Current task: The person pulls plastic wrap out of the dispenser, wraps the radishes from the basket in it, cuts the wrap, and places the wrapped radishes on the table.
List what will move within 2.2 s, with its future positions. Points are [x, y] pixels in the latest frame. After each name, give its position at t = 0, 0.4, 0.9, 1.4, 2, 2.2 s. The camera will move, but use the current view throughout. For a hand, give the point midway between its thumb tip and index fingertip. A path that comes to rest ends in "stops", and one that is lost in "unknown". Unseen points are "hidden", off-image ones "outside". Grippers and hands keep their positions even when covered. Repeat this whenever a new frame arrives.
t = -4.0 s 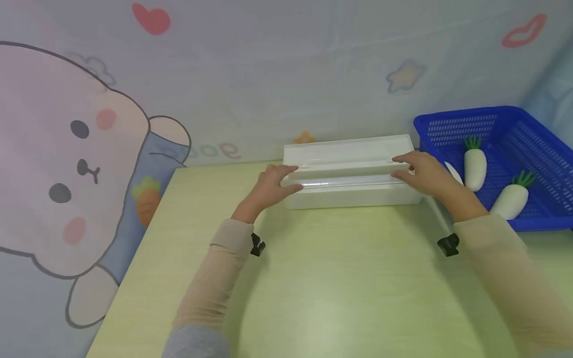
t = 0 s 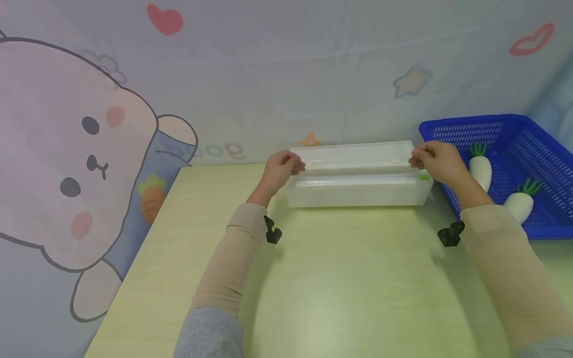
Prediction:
left hand: [298, 161] [297, 160] [296, 156] [296, 151] [295, 145] [295, 142]
right hand: [403, 155] [403, 153] [406, 149] [407, 144] [411, 136] [413, 133]

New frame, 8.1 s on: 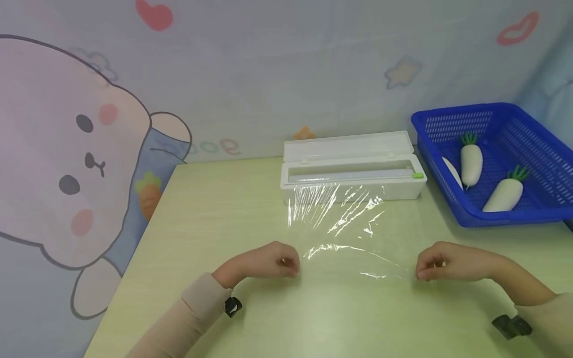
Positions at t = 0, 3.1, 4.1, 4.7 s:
large white radish with green leaves: [504, 195] hidden [381, 185] [350, 230]
clear plastic wrap sheet: [355, 232] [358, 237] [354, 238] [357, 248]

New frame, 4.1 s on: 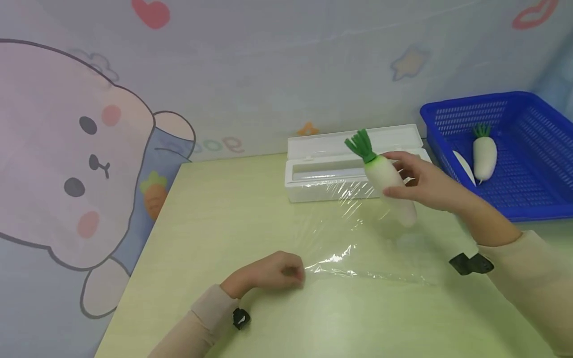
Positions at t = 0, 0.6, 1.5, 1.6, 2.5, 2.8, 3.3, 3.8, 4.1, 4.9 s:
large white radish with green leaves: [388, 183] [356, 229] [357, 244] [357, 244] [360, 239] stops
clear plastic wrap sheet: [360, 237] [364, 246] [364, 231] [363, 231] [361, 230] [361, 229] [361, 228] [360, 223] [360, 218] [360, 215]
left hand: [298, 276] [298, 276] [298, 277] [298, 276] [297, 276] [297, 275] [296, 273] [295, 258] [295, 239] [299, 229]
right hand: [374, 173] [342, 223] [345, 239] [345, 239] [364, 234] [392, 268] [407, 276] [412, 252] [410, 239] [400, 239]

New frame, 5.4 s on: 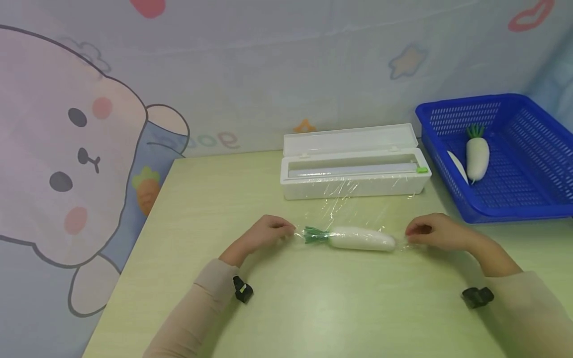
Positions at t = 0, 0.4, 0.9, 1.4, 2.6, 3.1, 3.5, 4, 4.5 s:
large white radish with green leaves: [355, 238] [355, 238] [351, 237] [351, 234] [350, 219] [351, 214] [352, 212] [353, 207] [354, 206]
clear plastic wrap sheet: [355, 214] [354, 214] [353, 211] [353, 209] [354, 202] [355, 200] [355, 198] [357, 195] [361, 195]
left hand: [291, 226] [303, 220] [330, 243] [326, 235] [327, 216] [327, 212] [326, 209] stops
right hand: [397, 233] [390, 215] [360, 243] [361, 235] [358, 217] [356, 212] [358, 209] [360, 203] [359, 202]

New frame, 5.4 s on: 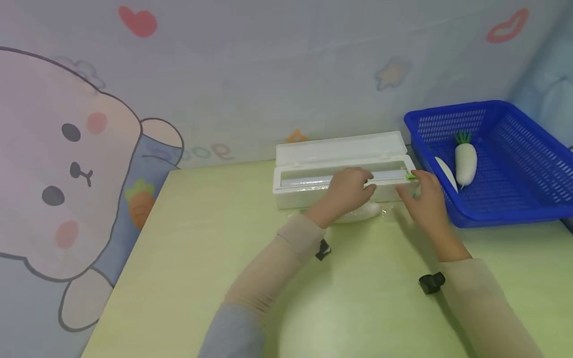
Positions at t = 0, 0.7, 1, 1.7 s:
left hand: [365, 184] [406, 174] [404, 175] [398, 176]

